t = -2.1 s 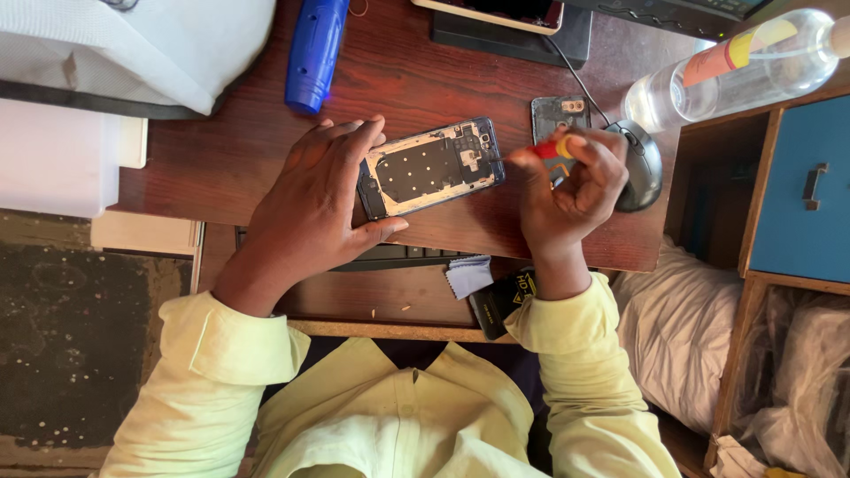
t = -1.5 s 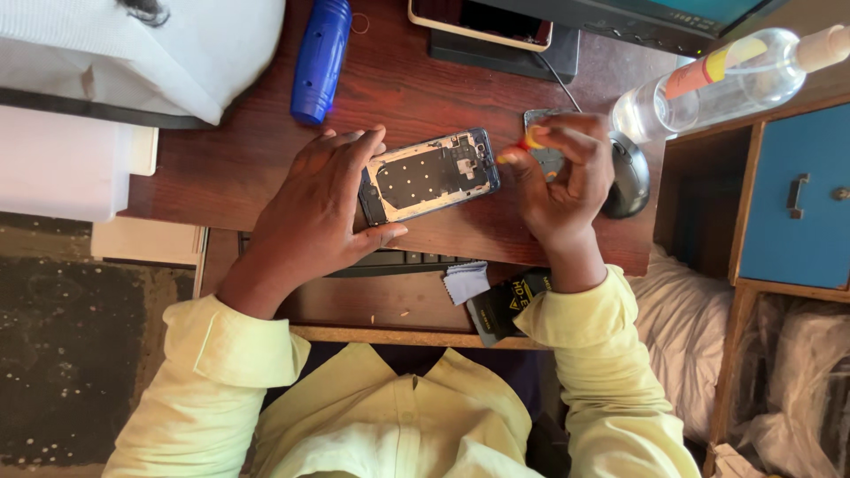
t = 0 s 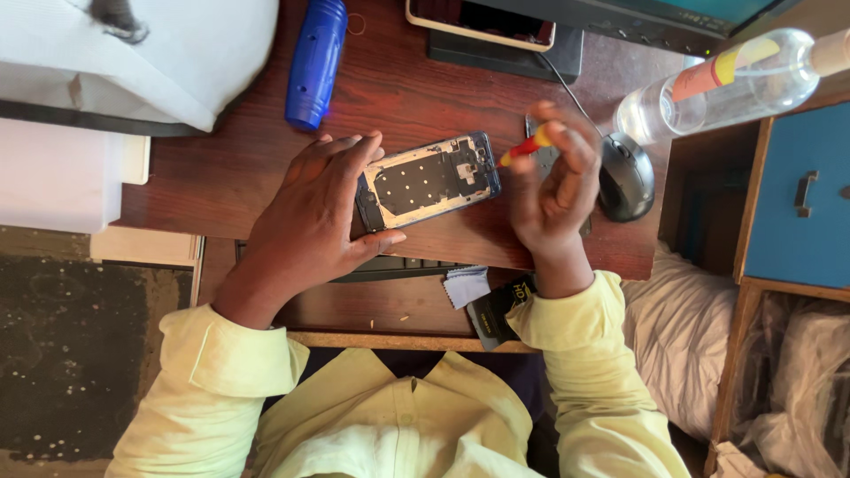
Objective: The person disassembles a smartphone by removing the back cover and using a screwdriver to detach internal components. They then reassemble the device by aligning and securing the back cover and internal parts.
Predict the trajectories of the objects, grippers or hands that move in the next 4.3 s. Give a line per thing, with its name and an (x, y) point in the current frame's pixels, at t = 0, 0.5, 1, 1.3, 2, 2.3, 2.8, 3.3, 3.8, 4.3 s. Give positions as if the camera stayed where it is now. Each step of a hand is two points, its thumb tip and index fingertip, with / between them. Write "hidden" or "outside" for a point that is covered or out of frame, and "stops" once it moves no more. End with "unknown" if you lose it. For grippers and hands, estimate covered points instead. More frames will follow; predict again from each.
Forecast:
blue smartphone with exposed back: (428, 182) (429, 181) (429, 180) (430, 184) (431, 185) (431, 185) (429, 184) (430, 184) (444, 189) (461, 134)
red and yellow screwdriver: (523, 149) (524, 151) (540, 139) (533, 136) (536, 137) (537, 134) (535, 132) (562, 141) (517, 213) (546, 132)
left hand: (400, 241)/(371, 134) (401, 241)/(372, 135) (401, 239)/(372, 132) (401, 241)/(373, 136) (401, 241)/(374, 135) (401, 242)/(374, 134) (400, 239)/(373, 132) (400, 240)/(378, 136) (414, 231)/(409, 154) (450, 170)/(414, 70)
right hand: (518, 160)/(552, 129) (528, 164)/(555, 129) (542, 147)/(580, 128) (530, 146)/(571, 129) (530, 146)/(570, 128) (533, 138)/(574, 122) (537, 138)/(574, 114) (559, 150)/(603, 136) (485, 225)/(502, 182) (516, 137)/(531, 103)

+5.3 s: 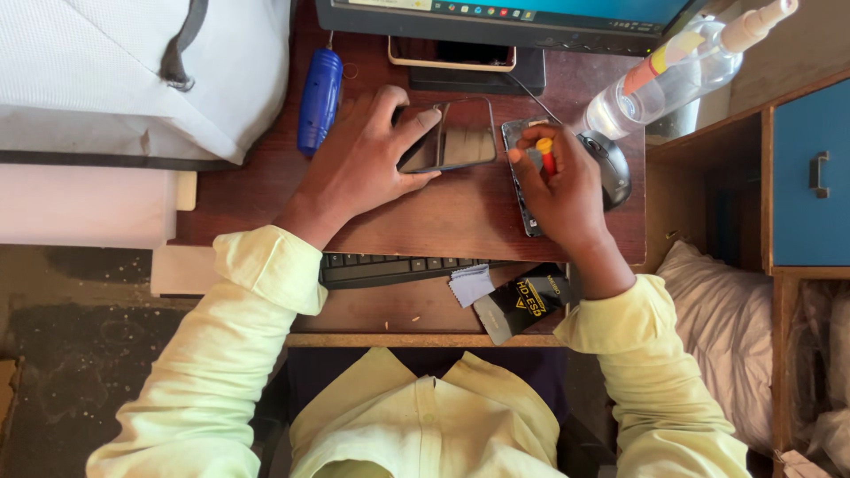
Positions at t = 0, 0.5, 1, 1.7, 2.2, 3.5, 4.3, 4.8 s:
blue smartphone with exposed back: (432, 137) (423, 138) (412, 144) (410, 136) (356, 108) (292, 183) (283, 187) (321, 180)
red and yellow screwdriver: (547, 157) (544, 186) (532, 196) (516, 207) (511, 211) (479, 195) stops
blue cylindrical rotary tool: (319, 101) (319, 101) (316, 97) (318, 81) stops
left hand: (430, 178)/(434, 113) (424, 179)/(414, 121) (419, 179)/(399, 129) (418, 168)/(393, 116) (345, 129)/(362, 108) (243, 201)/(314, 172) (229, 204)/(302, 173) (265, 183)/(343, 167)
right hand: (515, 154)/(531, 138) (513, 182)/(529, 163) (503, 194)/(518, 175) (487, 207)/(502, 187) (483, 207)/(495, 200) (333, 271)/(341, 274) (390, 268)/(389, 261) (538, 159)/(541, 156)

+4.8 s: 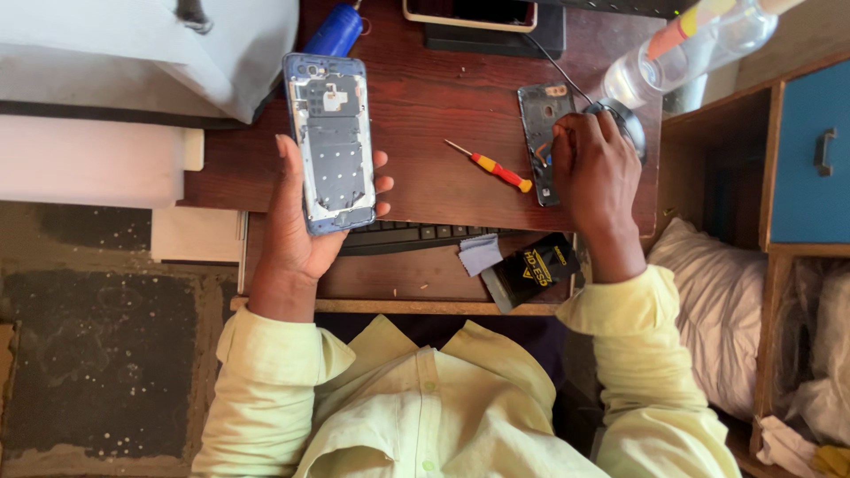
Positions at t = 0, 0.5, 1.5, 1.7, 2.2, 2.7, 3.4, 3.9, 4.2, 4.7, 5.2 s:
blue smartphone with exposed back: (331, 143) (314, 134) (321, 135) stops
right hand: (556, 130)/(560, 127) (545, 123)/(540, 117) (522, 129)/(531, 115) (515, 124)/(516, 115) (536, 112)/(536, 114) (517, 125)/(516, 117) (529, 125)/(537, 118) (481, 81)/(487, 72) (456, 77)/(462, 65) (461, 71)/(472, 73) (499, 69)/(501, 69)

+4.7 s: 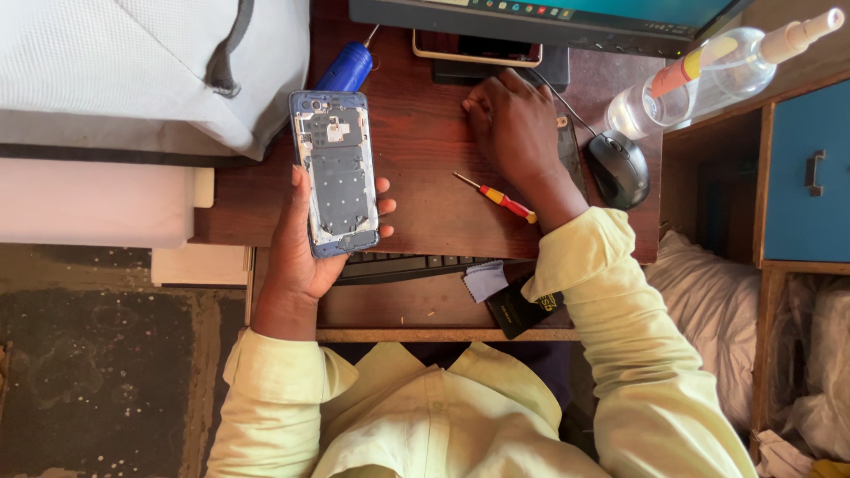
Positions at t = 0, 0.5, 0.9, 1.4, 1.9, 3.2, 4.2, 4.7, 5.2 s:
blue smartphone with exposed back: (335, 171) (336, 169) (335, 169) (334, 171) (332, 169) (332, 169) (315, 176) (319, 179) (316, 170)
left hand: (287, 172)/(353, 154) (289, 172)/(356, 154) (288, 169)/(355, 153) (286, 173)/(353, 154) (285, 171)/(352, 153) (286, 171)/(352, 152) (262, 181)/(338, 157) stops
right hand: (468, 102)/(478, 104) (505, 102)/(507, 101) (475, 106)/(481, 106) (473, 90)/(480, 92) (463, 90)/(471, 93) (564, 167)/(574, 163) (380, 160)/(384, 154) (445, 152)/(446, 135) (558, 149)/(560, 147)

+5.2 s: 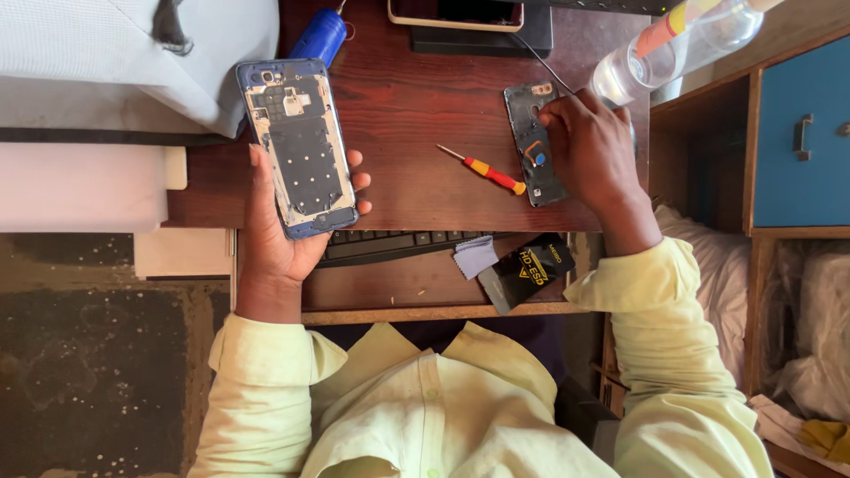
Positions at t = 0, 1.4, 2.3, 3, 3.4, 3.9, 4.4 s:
blue smartphone with exposed back: (299, 146) (311, 145) (336, 159) (407, 204) (401, 193) (394, 186) (395, 186)
left hand: (246, 153)/(324, 130) (254, 148)/(331, 125) (283, 162)/(358, 144) (349, 211)/(429, 193) (334, 189)/(422, 179) (331, 185)/(415, 174) (346, 199)/(413, 172)
right hand: (547, 119)/(550, 117) (390, 66)/(373, 33) (442, 111)/(443, 105) (549, 133)/(555, 134) (570, 144)/(565, 140) (476, 251)/(480, 252) (437, 254)/(437, 245)

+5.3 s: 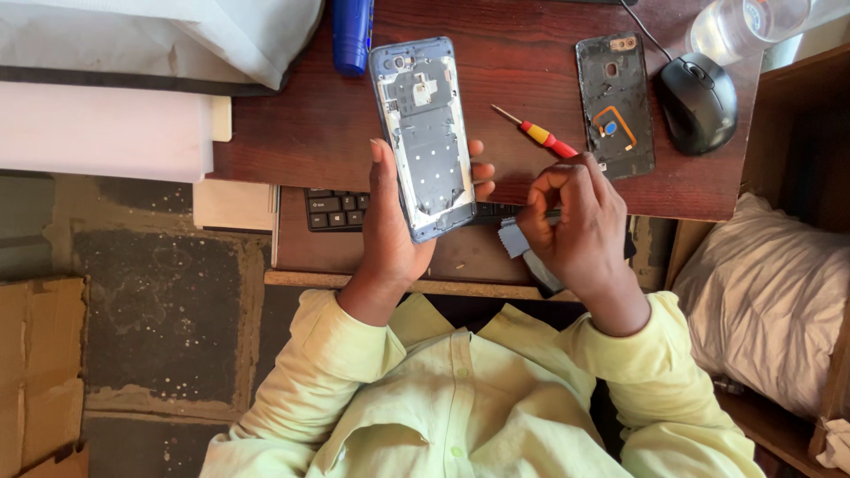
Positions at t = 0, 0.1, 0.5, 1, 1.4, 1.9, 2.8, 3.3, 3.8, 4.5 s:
blue smartphone with exposed back: (424, 137) (423, 136) (435, 134) (456, 127) (441, 122) (436, 119) (442, 119) (431, 118) (429, 117) (426, 125)
left hand: (370, 145)/(449, 120) (369, 145)/(448, 118) (384, 165)/(456, 121) (411, 162)/(463, 109) (394, 150)/(459, 108) (386, 144)/(454, 105) (399, 141)/(456, 107) (387, 139)/(448, 106) (384, 131)/(449, 103) (371, 117)/(446, 105)
right hand: (532, 198)/(542, 191) (521, 206)/(532, 200) (486, 212)/(500, 206) (486, 209)/(502, 194) (482, 206)/(499, 193) (481, 203)/(496, 190) (482, 198)/(493, 191) (484, 192)/(496, 181) (488, 200)/(488, 184) (525, 152)/(538, 138)

